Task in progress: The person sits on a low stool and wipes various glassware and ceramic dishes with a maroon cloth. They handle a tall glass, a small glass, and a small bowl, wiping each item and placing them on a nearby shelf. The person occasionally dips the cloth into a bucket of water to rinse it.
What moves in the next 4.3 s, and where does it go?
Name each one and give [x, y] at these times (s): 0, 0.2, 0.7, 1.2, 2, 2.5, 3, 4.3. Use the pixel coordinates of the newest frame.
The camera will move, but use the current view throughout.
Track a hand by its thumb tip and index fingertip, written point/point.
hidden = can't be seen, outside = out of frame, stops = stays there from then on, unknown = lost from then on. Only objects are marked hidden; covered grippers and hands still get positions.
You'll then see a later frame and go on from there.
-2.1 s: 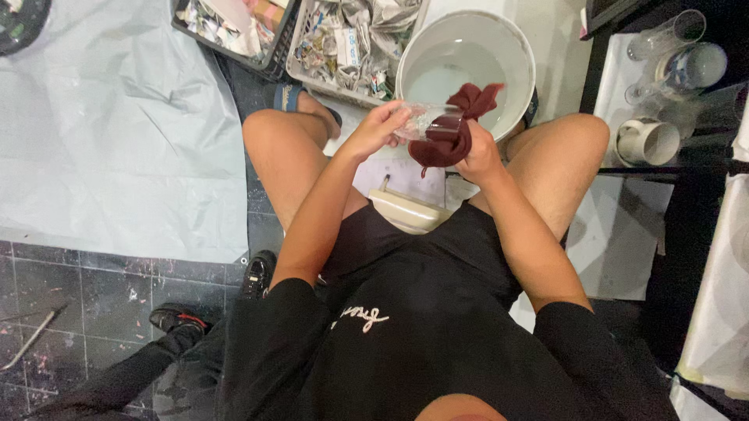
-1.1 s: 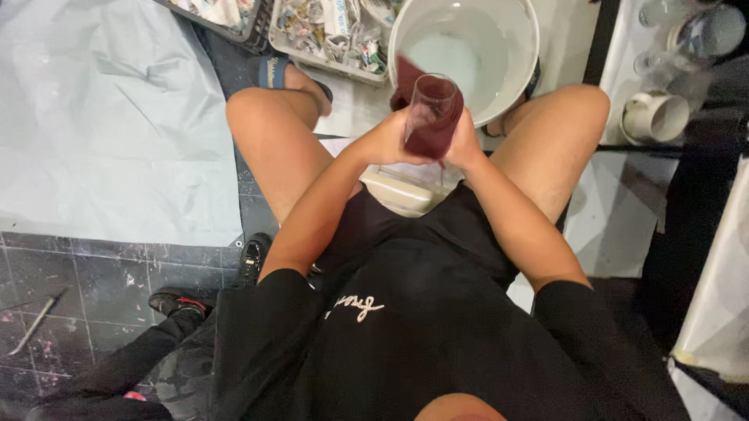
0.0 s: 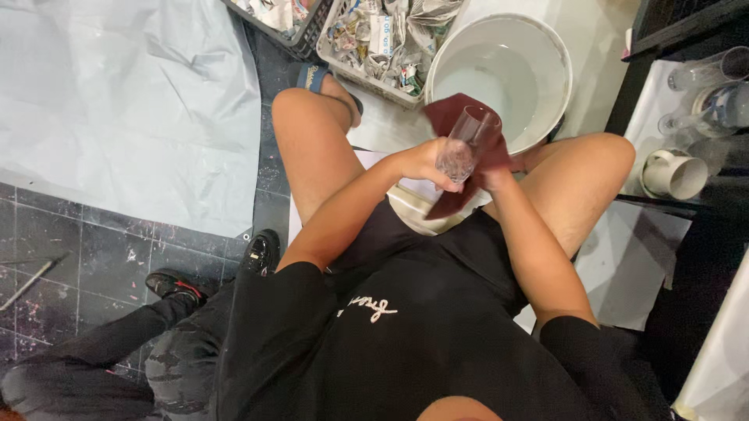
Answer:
maroon cloth: [470, 150] [461, 135] [474, 115] [473, 127] [416, 169] [432, 142] [448, 189] [443, 222]
tall clear glass: [467, 141] [467, 134] [479, 117] [483, 123] [404, 157] [412, 132] [436, 173] [443, 198]
left hand: [453, 190]/[465, 169] [456, 182]/[469, 162] [458, 164]/[454, 131] [461, 165]/[469, 100] [407, 146]/[402, 136] [404, 119]/[402, 116] [434, 187]/[446, 153] [456, 216]/[463, 185]
right hand: [465, 145]/[469, 128] [469, 152]/[470, 119] [452, 138]/[477, 107] [471, 140]/[482, 112] [407, 184]/[409, 156] [415, 155]/[421, 132] [432, 205]/[417, 168] [427, 227]/[432, 175]

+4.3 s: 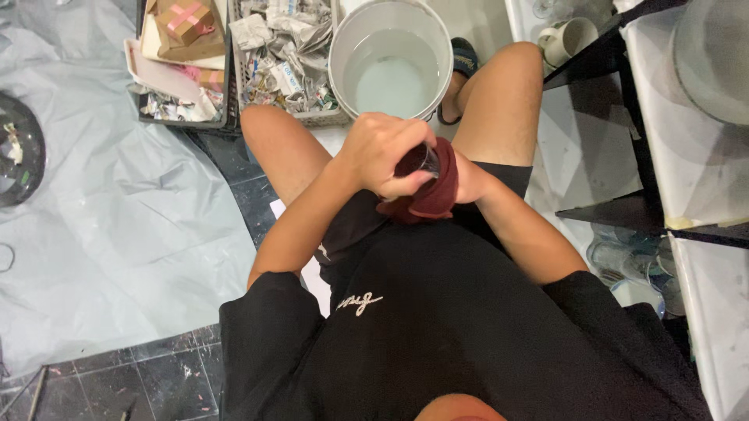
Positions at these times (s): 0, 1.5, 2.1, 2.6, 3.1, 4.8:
maroon cloth: [431, 189] [526, 171] [665, 297] [679, 300] [703, 299] [677, 256]
tall clear glass: [417, 166] [493, 118] hidden hidden hidden hidden
left hand: [429, 175]/[424, 145] [468, 83]/[481, 60] outside unknown
right hand: [418, 200]/[403, 152] [495, 182]/[504, 113] [638, 266]/[605, 234] [672, 279]/[642, 260] [648, 275]/[646, 259] [668, 235]/[594, 210]

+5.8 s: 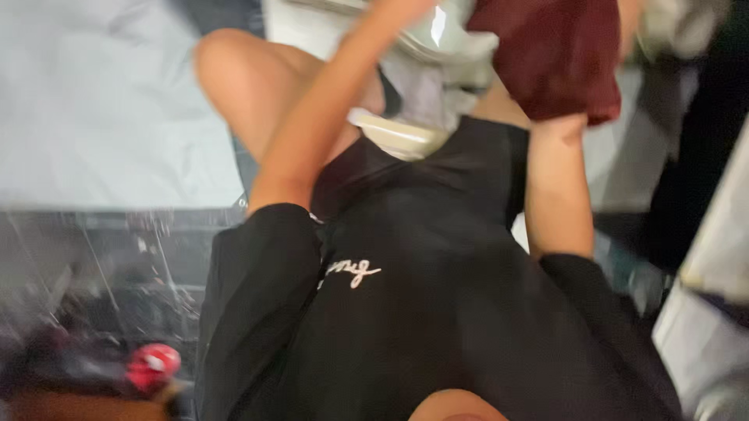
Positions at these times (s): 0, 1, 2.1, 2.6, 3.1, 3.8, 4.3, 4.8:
maroon cloth: [552, 56] [479, 87] [459, 86] [471, 74] [470, 81] [466, 80] [466, 76] [455, 84]
small clear glass: hidden [442, 91] [433, 84] [423, 86] [435, 85] [432, 80] [426, 76] [424, 74]
left hand: outside [439, 104]/[436, 82] [427, 68]/[435, 81] [425, 109]/[426, 67] [422, 75]/[432, 73] [419, 68]/[431, 79] [421, 92]/[428, 68] [404, 74]/[410, 61]
right hand: [576, 38]/outside [483, 66]/[472, 72] [459, 74]/[452, 78] [470, 58]/[467, 61] [459, 66]/[457, 65] [464, 60]/[449, 61] [468, 63]/[457, 61] [461, 72]/[450, 76]

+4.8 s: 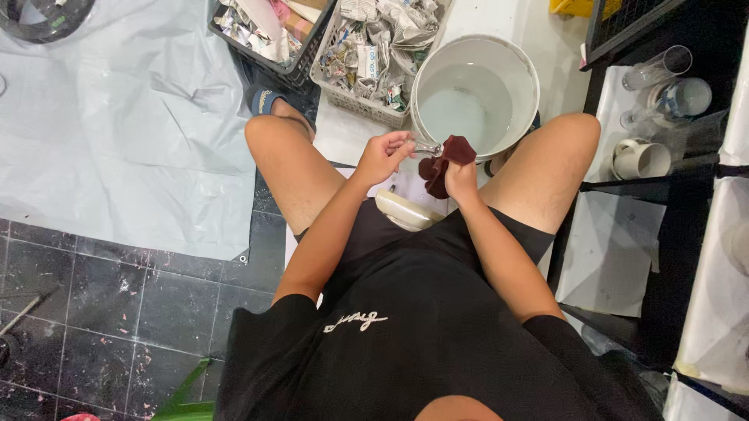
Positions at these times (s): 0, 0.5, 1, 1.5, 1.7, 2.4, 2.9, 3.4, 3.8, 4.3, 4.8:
maroon cloth: [448, 159] [444, 152] [447, 157] [428, 159] [427, 160] [445, 145] [447, 154] [436, 160] [436, 155] [438, 156] [438, 147]
small clear glass: [425, 149] [414, 154] [417, 147] [408, 151] [411, 152] [423, 149] [422, 151] [416, 154] [417, 146] [409, 157] [406, 149]
left hand: [411, 146]/[415, 137] [401, 140]/[407, 160] [410, 161]/[416, 133] [406, 144]/[404, 151] [418, 156]/[409, 153] [408, 135]/[407, 155] [416, 156]/[416, 146] [407, 158]/[417, 146] [401, 159]/[400, 132] [390, 136]/[391, 163] [401, 158]/[402, 137]
right hand: [454, 151]/[445, 153] [432, 149]/[433, 149] [445, 146]/[442, 147] [418, 167]/[418, 151] [413, 171]/[420, 153] [430, 151]/[438, 133] [447, 146]/[440, 144] [449, 145]/[433, 143] [448, 146]/[431, 139] [424, 156]/[421, 148] [434, 139]/[425, 142]

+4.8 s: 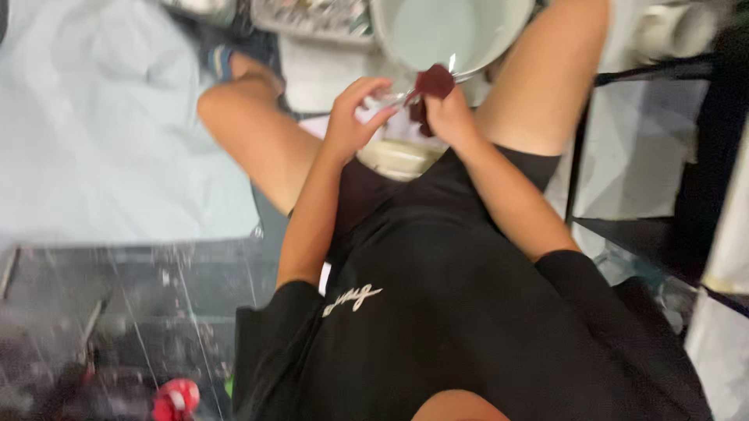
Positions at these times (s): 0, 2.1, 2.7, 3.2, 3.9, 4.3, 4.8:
maroon cloth: [432, 89] [688, 266] [733, 339] outside [696, 400] [596, 325] [574, 246]
small white dish with blue floral pattern: hidden outside outside outside outside outside [643, 103]
right hand: [425, 82]/[418, 86] [699, 239]/[692, 224] [742, 314]/[729, 287] outside [745, 398]/[732, 362] [706, 325]/[694, 295] [664, 238]/[651, 211]

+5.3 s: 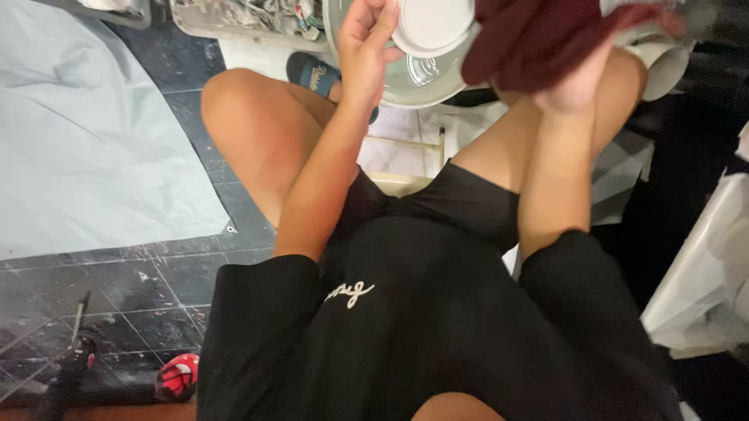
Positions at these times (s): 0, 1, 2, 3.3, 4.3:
maroon cloth: [541, 41] [472, 26] [374, 40] [383, 36] [371, 44]
small white dish with blue floral pattern: [433, 20] [445, 13] [357, 59] [378, 61] [375, 27]
left hand: [389, 8]/[393, 7] [412, 31]/[415, 14] [339, 41]/outside [362, 36]/[401, 21] [359, 33]/[403, 19]
right hand: [611, 26]/outside [446, 26]/outside [377, 84]/[359, 42] [375, 89]/[368, 23] [378, 83]/[360, 46]

